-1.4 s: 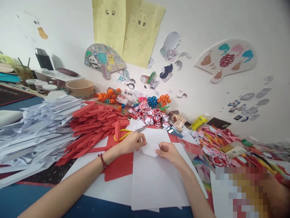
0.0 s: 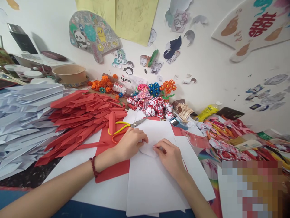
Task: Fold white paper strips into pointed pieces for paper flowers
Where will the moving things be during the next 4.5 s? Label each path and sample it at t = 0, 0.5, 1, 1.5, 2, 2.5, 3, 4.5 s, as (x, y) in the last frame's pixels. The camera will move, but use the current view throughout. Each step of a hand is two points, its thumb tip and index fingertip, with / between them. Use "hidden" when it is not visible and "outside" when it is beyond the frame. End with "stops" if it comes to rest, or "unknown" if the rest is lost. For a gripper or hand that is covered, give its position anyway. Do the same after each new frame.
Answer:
left hand: (143, 142)/(147, 144) (142, 143)/(143, 147) (143, 147)/(142, 150) (145, 147)/(142, 153) (145, 148)/(143, 153) (143, 148)/(142, 153) (139, 147)/(140, 152) (140, 147)/(137, 152)
right hand: (157, 147)/(155, 150) (160, 148)/(153, 147) (157, 152)/(153, 153) (157, 152)/(153, 156) (161, 155)/(153, 159) (161, 155)/(153, 154) (162, 156)/(153, 150) (157, 156)/(156, 157)

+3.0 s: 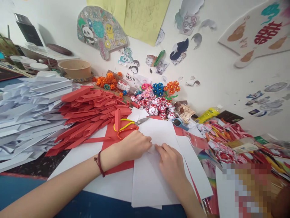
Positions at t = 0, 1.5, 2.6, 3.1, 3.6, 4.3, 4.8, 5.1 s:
left hand: (144, 144)/(145, 148) (144, 144)/(141, 149) (145, 143)/(143, 147) (144, 145)/(143, 149) (144, 143)/(142, 147) (146, 143)/(143, 144) (146, 142)/(143, 143) (146, 144)/(151, 143)
right hand: (165, 154)/(156, 148) (160, 153)/(159, 154) (159, 149)/(160, 151) (159, 150)/(160, 152) (160, 148)/(160, 150) (161, 147)/(161, 150) (161, 146)/(161, 149) (161, 147)/(162, 145)

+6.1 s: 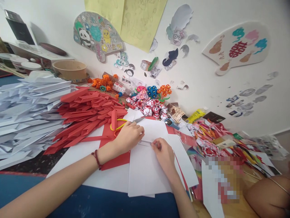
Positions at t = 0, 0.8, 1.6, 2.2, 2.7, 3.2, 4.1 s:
small white paper piece: (146, 143) (149, 145) (148, 147) (150, 145) (151, 146) (152, 147) (165, 152)
left hand: (144, 134)/(142, 134) (144, 140)/(142, 139) (144, 148)/(140, 150) (147, 146)/(144, 146) (148, 145)/(144, 147) (147, 147)/(145, 148) (121, 150)/(121, 150)
right hand: (154, 144)/(154, 145) (157, 143)/(156, 142) (156, 149)/(150, 146) (156, 145)/(152, 147) (161, 147)/(155, 148) (161, 150)/(154, 149) (162, 152)/(156, 152)

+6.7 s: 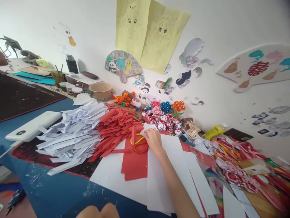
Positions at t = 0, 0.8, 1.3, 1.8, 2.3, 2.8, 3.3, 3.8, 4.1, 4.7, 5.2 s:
small white paper piece: (149, 128) (158, 130) (168, 136) (165, 136) (167, 136) (165, 136) (165, 137) (166, 140) (164, 141) stops
right hand: (143, 134)/(144, 133) (166, 133)/(164, 132) (173, 138)/(169, 137) (168, 138)/(164, 139) (172, 138)/(169, 134) (167, 139)/(165, 138) (168, 139)/(163, 137) (169, 139)/(166, 138) (168, 139)/(163, 137) (167, 139)/(163, 135) (168, 141)/(162, 139)

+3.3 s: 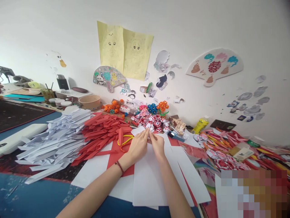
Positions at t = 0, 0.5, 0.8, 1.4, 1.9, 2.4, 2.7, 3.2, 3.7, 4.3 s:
small white paper piece: (149, 133) (149, 135) (147, 136) (146, 136) (145, 135) (147, 134) (147, 138) stops
left hand: (145, 141)/(151, 129) (148, 135)/(152, 132) (147, 134)/(148, 131) (147, 132)/(147, 131) (147, 132)/(147, 131) (148, 131)/(148, 132) (149, 132)/(149, 133) (151, 133)/(151, 137) stops
right hand: (150, 133)/(148, 133) (152, 133)/(150, 134) (150, 133)/(147, 133) (148, 133)/(147, 132) (149, 133)/(145, 134) (151, 132)/(151, 132) (151, 132)/(151, 132) stops

